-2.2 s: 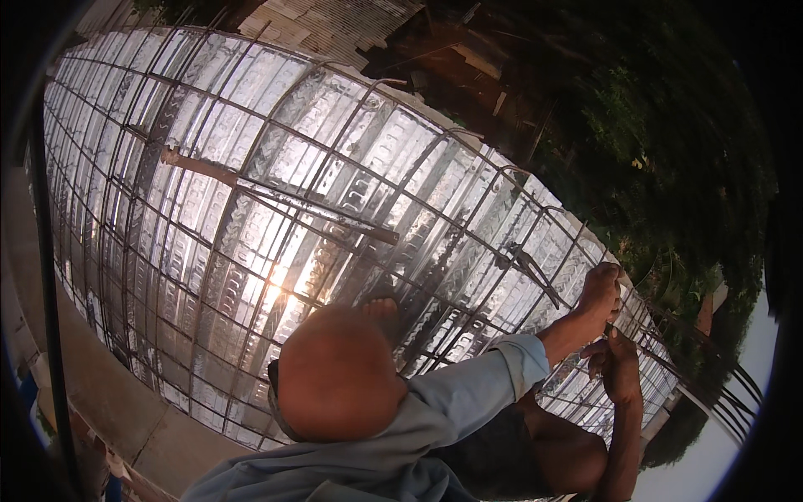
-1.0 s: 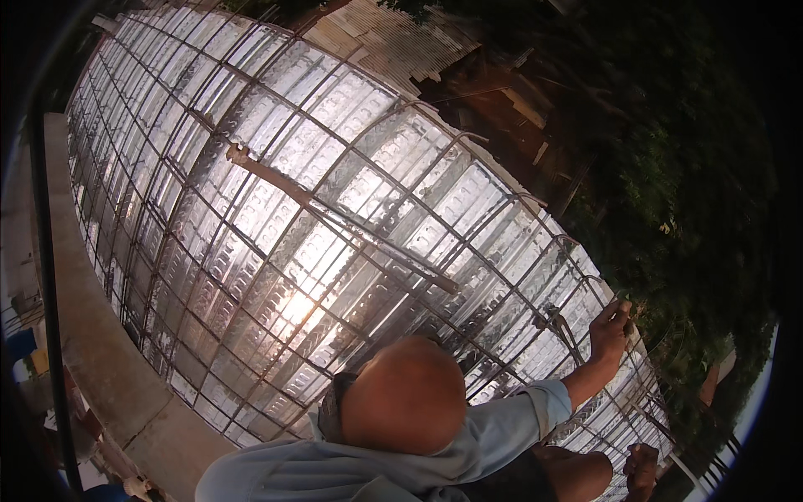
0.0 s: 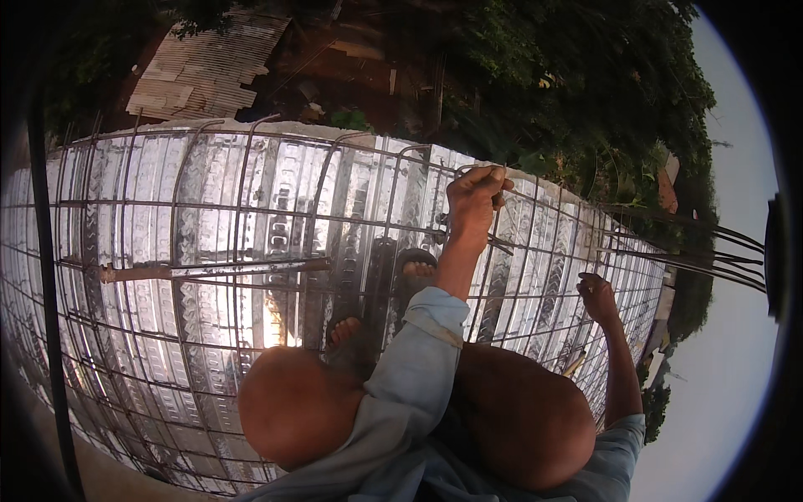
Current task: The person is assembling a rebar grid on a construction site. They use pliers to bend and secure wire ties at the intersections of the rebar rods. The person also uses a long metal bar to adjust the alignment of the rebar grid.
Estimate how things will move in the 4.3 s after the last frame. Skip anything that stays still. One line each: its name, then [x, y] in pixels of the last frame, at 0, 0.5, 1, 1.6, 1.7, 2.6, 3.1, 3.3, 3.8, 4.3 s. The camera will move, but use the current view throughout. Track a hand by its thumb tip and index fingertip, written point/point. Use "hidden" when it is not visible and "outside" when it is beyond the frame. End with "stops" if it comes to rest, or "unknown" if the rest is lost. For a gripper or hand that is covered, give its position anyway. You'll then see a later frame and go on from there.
thin wire tie: [514, 192] [437, 165] [409, 151] [381, 165] [375, 167] [284, 187] [259, 209] [259, 206] [327, 158] [353, 149]
left hand: [497, 168]/[500, 167] [429, 134]/[419, 115] [392, 131]/[400, 123] [364, 152]/[367, 153] [360, 156]/[358, 157] [269, 174]/[280, 183] [236, 195]/[248, 199] [234, 190]/[243, 194] [306, 147]/[309, 156] [334, 159]/[331, 163]
right hand: [577, 287]/[579, 279] [449, 167]/[442, 171] [418, 156]/[410, 160] [387, 169]/[383, 174] [380, 173]/[375, 177] [290, 186]/[292, 195] [274, 203]/[267, 210] [274, 204]/[265, 203] [344, 169]/[334, 170] [377, 171]/[373, 177]

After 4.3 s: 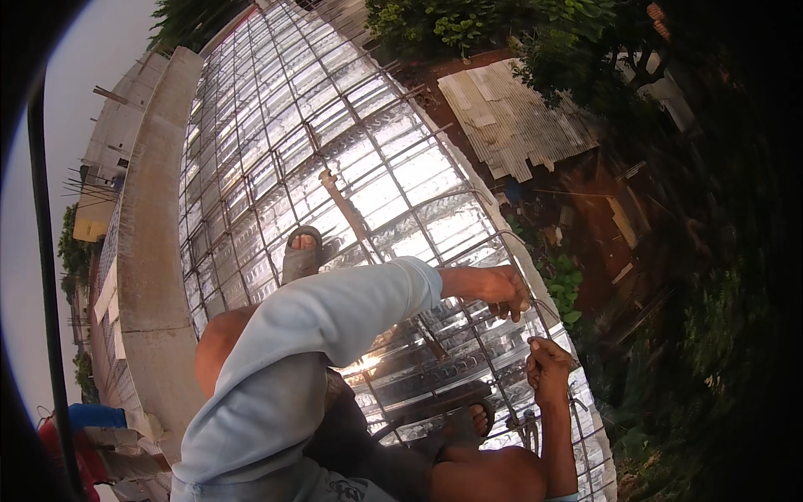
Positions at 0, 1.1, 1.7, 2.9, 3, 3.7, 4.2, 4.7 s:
long metal bar: [376, 256] [376, 256] [377, 262] [323, 205] [322, 206] [316, 207] [321, 200] [321, 200]
thin wire tie: [537, 316] hidden hidden hidden hidden [450, 166] [412, 168] [424, 166]
left hand: [521, 310]/[518, 308] [367, 116]/[362, 119] [353, 256]/[364, 247] [301, 197]/[307, 186] [298, 197]/[303, 187] [292, 198]/[295, 191] [403, 130]/[405, 131] [433, 141]/[444, 140]
right hand: [534, 345]/[528, 345] [534, 380]/[538, 387] [494, 360]/[499, 364] [595, 378]/[604, 380] [597, 337]/[609, 335] [451, 173]/[452, 184] [421, 167]/[417, 167] [421, 174]/[420, 174]

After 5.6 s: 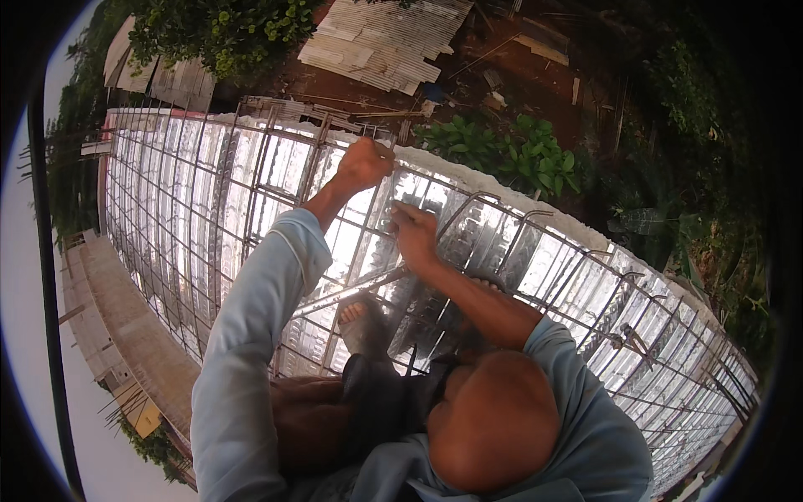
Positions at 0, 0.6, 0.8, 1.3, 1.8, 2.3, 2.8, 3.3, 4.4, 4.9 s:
thin wire tie: [391, 186] [398, 181] [401, 167] [396, 166] [400, 165] [397, 160] [389, 174] [387, 170] [407, 166] [400, 164]
left hand: [388, 160]/[384, 155] [404, 147]/[392, 146] [407, 146]/[397, 148] [402, 152]/[402, 137] [406, 153]/[406, 144] [396, 147]/[388, 148] [382, 171]/[381, 170] [374, 166]/[376, 170] [402, 158]/[404, 154] [396, 149]/[393, 139]
right hand: [393, 212]/[389, 202] [389, 213]/[383, 215] [392, 183]/[390, 181] [393, 187]/[390, 183] [394, 182]/[391, 180] [395, 175]/[392, 176] [396, 172]/[393, 175] [396, 172]/[397, 172] [402, 169]/[408, 174] [398, 164]/[411, 168]

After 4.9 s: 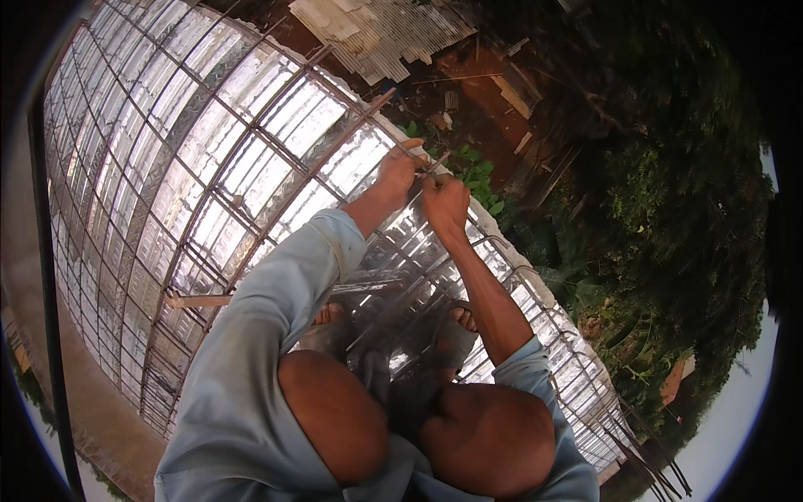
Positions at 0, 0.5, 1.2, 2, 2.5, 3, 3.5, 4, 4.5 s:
metal pliers: [550, 385] [550, 385] [550, 385] [550, 385] [550, 385] [550, 385] [549, 389] [559, 404] [600, 378]
thin wire tie: [424, 174] [428, 167] [441, 180] [421, 167] [402, 168] hidden hidden hidden hidden
left hand: [427, 158]/[423, 145] [432, 162]/[433, 155] [437, 164]/[437, 173] [425, 152]/[430, 161] [411, 154]/[413, 150] [406, 147]/[410, 153] [386, 125]/[385, 133] [396, 136]/[398, 142] [419, 151]/[424, 162]
right hand: [429, 176]/[433, 183] [431, 177]/[437, 175] [453, 186]/[454, 190] [471, 248]/[474, 240] [473, 429]/[478, 413] [540, 390]/[549, 378] [546, 381]/[548, 379] [554, 402]/[555, 399] [637, 370]/[630, 360]

